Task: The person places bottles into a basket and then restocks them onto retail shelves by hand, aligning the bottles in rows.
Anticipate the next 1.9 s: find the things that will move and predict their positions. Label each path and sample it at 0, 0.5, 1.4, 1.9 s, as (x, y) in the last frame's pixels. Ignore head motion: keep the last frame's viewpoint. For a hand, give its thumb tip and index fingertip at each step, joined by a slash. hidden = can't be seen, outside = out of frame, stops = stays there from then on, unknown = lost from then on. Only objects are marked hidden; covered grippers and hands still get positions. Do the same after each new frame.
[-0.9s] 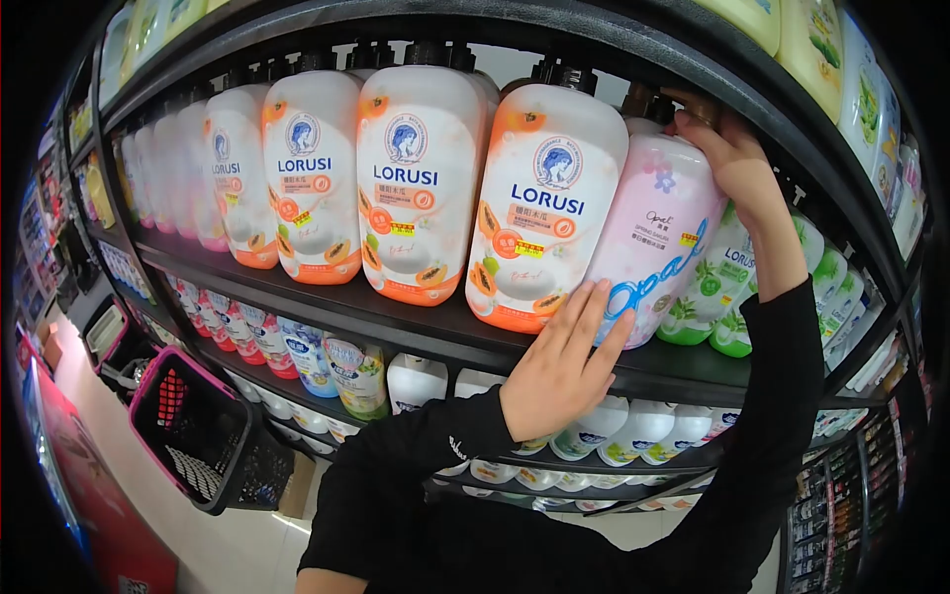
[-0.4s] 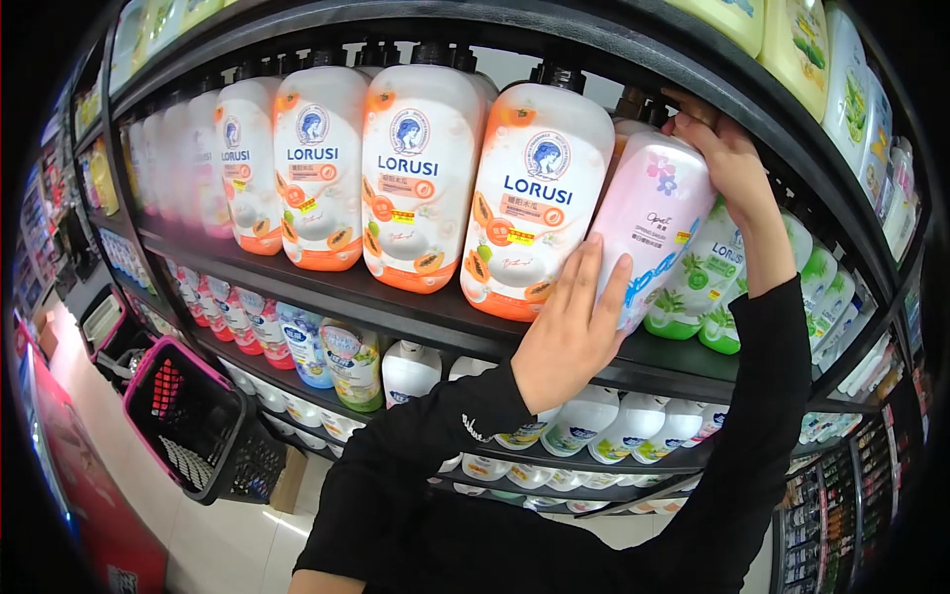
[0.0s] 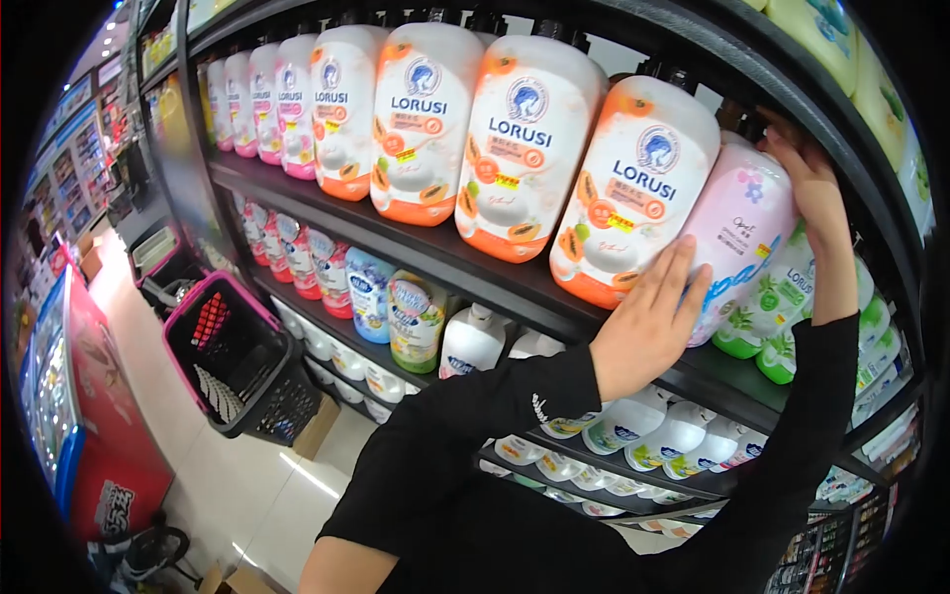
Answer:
left hand: (677, 318)/(702, 267) (677, 314)/(701, 269) (662, 449)/(690, 418) (605, 511)/(638, 478)
right hand: (770, 135)/(767, 122) (764, 128)/(763, 115) (789, 322)/(829, 275) (689, 504)/(700, 479)

